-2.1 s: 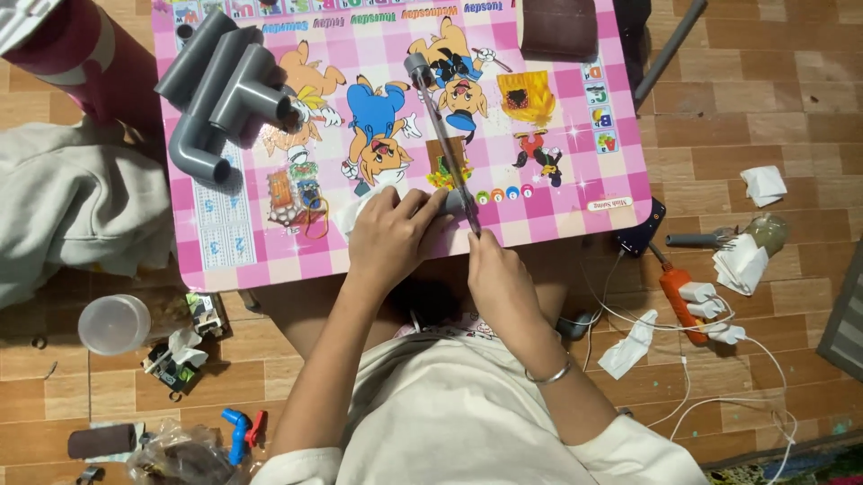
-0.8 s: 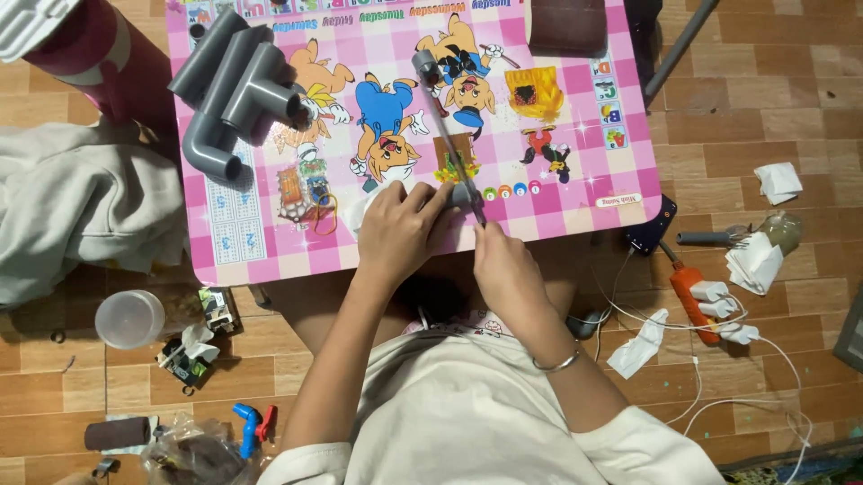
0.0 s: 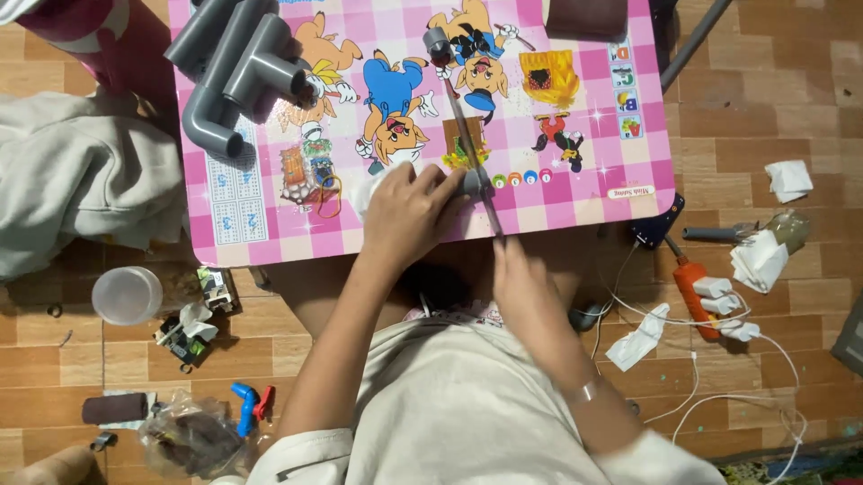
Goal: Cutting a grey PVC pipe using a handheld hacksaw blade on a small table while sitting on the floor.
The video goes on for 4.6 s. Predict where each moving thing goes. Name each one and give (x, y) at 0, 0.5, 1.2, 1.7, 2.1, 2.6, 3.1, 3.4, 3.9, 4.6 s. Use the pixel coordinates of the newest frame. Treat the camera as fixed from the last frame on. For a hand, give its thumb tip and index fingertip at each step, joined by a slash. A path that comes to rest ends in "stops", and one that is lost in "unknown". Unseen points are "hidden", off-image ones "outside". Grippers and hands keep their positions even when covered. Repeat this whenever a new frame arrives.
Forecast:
hacksaw blade with black handle: (475, 164) (470, 156) (480, 181) (479, 185) (478, 183) (479, 191) (476, 179) (479, 192) (482, 194) (471, 169)
right hand: (498, 251)/(500, 252) (492, 240)/(496, 241) (497, 269)/(505, 271) (500, 266)/(506, 271) (495, 271)/(504, 273) (498, 276)/(505, 279) (497, 260)/(503, 266) (495, 278)/(501, 282) (500, 274)/(508, 278) (489, 251)/(494, 254)

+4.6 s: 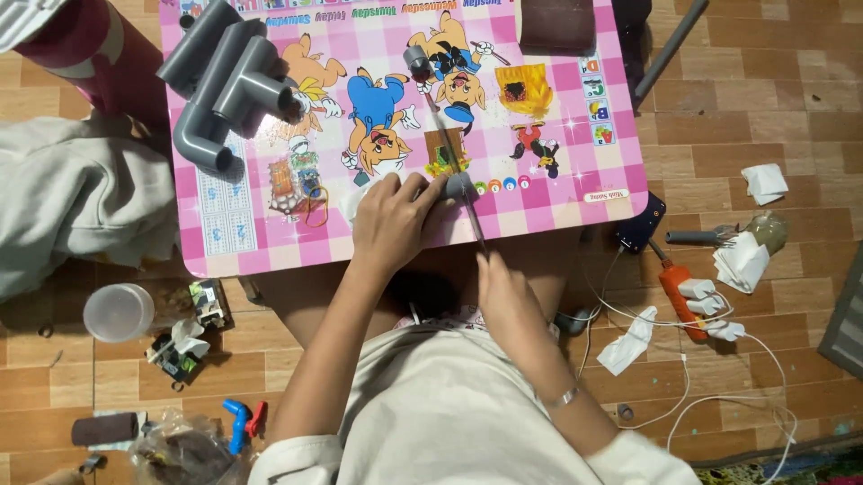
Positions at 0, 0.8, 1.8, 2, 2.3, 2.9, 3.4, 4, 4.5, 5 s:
hacksaw blade with black handle: (458, 178) (464, 186) (458, 181) (468, 204) (458, 173) (460, 184) (454, 172) (464, 192) (456, 171) (463, 193)
right hand: (480, 256)/(485, 259) (485, 271)/(488, 276) (487, 255)/(490, 272) (488, 282)/(493, 293) (480, 255)/(485, 267) (490, 257)/(495, 275) (479, 247)/(486, 256) (490, 268)/(495, 280) (479, 251)/(482, 265) (486, 270)/(491, 284)

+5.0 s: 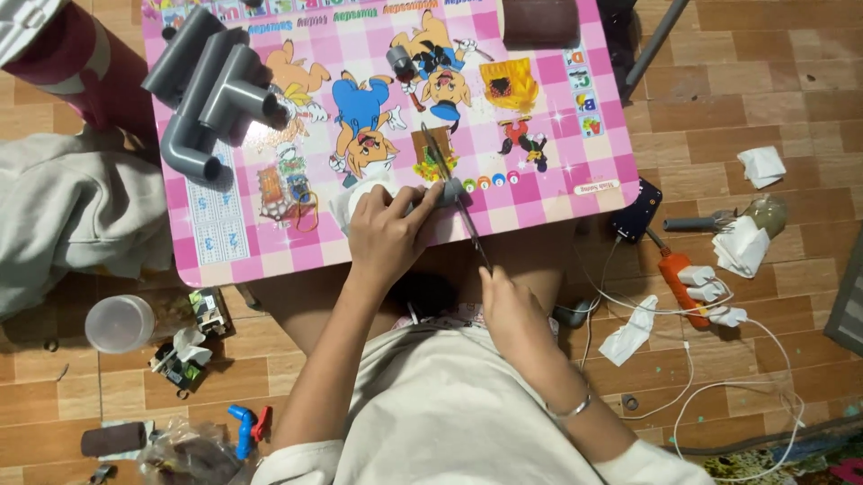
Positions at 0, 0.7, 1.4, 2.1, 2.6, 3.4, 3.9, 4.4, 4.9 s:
hacksaw blade with black handle: (457, 198) (455, 195) (452, 182) (446, 172) (452, 187) (456, 194) (449, 177) (445, 173) (459, 194)
straight grey PVC pipe: (417, 203) (417, 205) (423, 211) (422, 215) (420, 209) (430, 184) (428, 178) (426, 180) (430, 186)
left hand: (431, 205)/(439, 183) (433, 211)/(443, 188) (436, 213)/(446, 193) (437, 217)/(446, 197) (437, 225)/(437, 194) (448, 211)/(436, 181) (433, 203)/(441, 169) (431, 207)/(440, 172) (440, 206)/(444, 176)
right hand: (483, 273)/(490, 286) (480, 270)/(484, 288) (471, 257)/(476, 277) (472, 249)/(478, 270) (475, 258)/(479, 269) (483, 268)/(481, 255) (483, 256)/(491, 264) (477, 250)/(486, 254) (489, 279)/(497, 279)

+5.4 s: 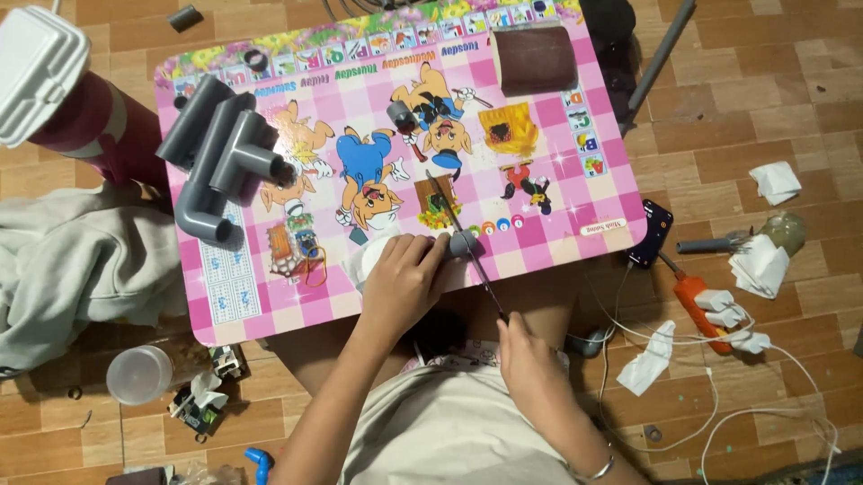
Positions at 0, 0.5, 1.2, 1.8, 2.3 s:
hacksaw blade with black handle: (467, 247) (470, 210) (570, 137) (621, 138) (523, 200)
straight grey PVC pipe: (427, 255) (415, 228) (395, 268) stops
small grey PVC ring: hidden (493, 241) hidden hidden (443, 260)
left hand: (447, 259)/(445, 233) (428, 238)/(439, 204) (505, 270)/(522, 254) (492, 281)/(510, 263) (448, 278)/(458, 235)
right hand: (503, 333)/(509, 338) (511, 297)/(518, 303) (564, 219)/(553, 222) (590, 231)/(570, 236) (559, 251)/(548, 250)

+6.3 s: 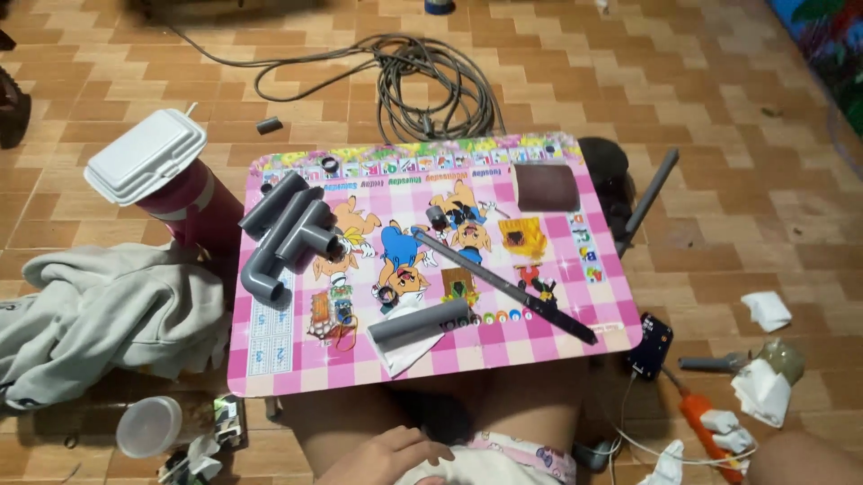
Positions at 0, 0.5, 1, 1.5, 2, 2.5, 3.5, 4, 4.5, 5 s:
hacksaw blade with black handle: (502, 284) (502, 284) (502, 284) (505, 304) (534, 321) (479, 364) (485, 343) (490, 339) (513, 339) (516, 326)
straight grey PVC pipe: (418, 321) (418, 321) (418, 321) (438, 344) (436, 341) (440, 345) (441, 338) (446, 345) stops
left hand: (439, 478)/(446, 458) (438, 469)/(443, 454) (438, 417)/(444, 396) (434, 355)/(424, 322) (434, 355)/(423, 324) (413, 351)/(402, 318) (427, 360)/(433, 331) (438, 362)/(434, 341) (436, 365)/(433, 347) (436, 363)/(434, 339)

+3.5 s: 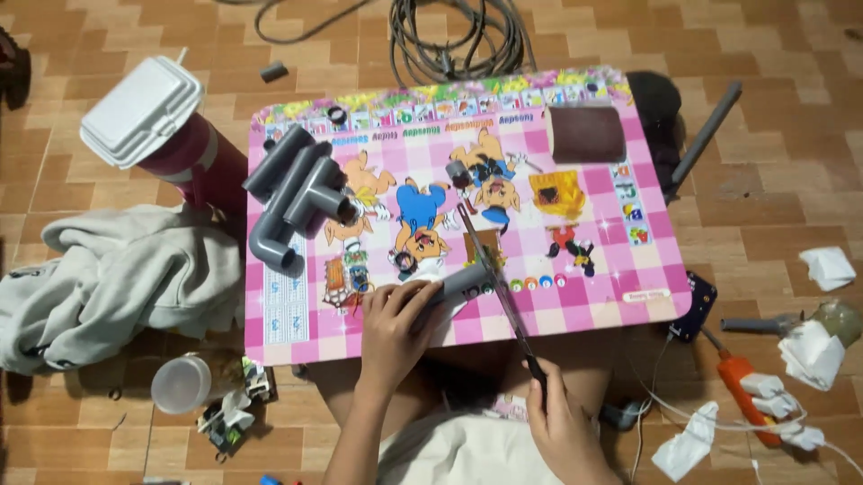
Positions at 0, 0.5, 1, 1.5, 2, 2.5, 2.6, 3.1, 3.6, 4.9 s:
hacksaw blade with black handle: (500, 290) (505, 285) (532, 284) (534, 270) (482, 286) (487, 283) (487, 281) (505, 276) (492, 276) (530, 267)
straight grey PVC pipe: (446, 290) (451, 290) (454, 292) (456, 290) (451, 288) (451, 290) (450, 289) (451, 290) (450, 289) (478, 286)
left hand: (435, 313)/(438, 282) (446, 315)/(440, 292) (445, 318)/(439, 299) (445, 315)/(440, 290) (443, 311)/(444, 286) (445, 313)/(444, 286) (446, 313)/(445, 286) (446, 315)/(446, 289) (445, 316)/(447, 291) (454, 318)/(488, 269)
right hand: (535, 388)/(531, 363) (543, 380)/(533, 362) (563, 371)/(549, 363) (559, 368)/(561, 335) (529, 382)/(521, 342) (532, 381)/(525, 339) (532, 377)/(526, 336) (538, 372)/(534, 331) (537, 366)/(528, 332) (551, 344)/(549, 311)

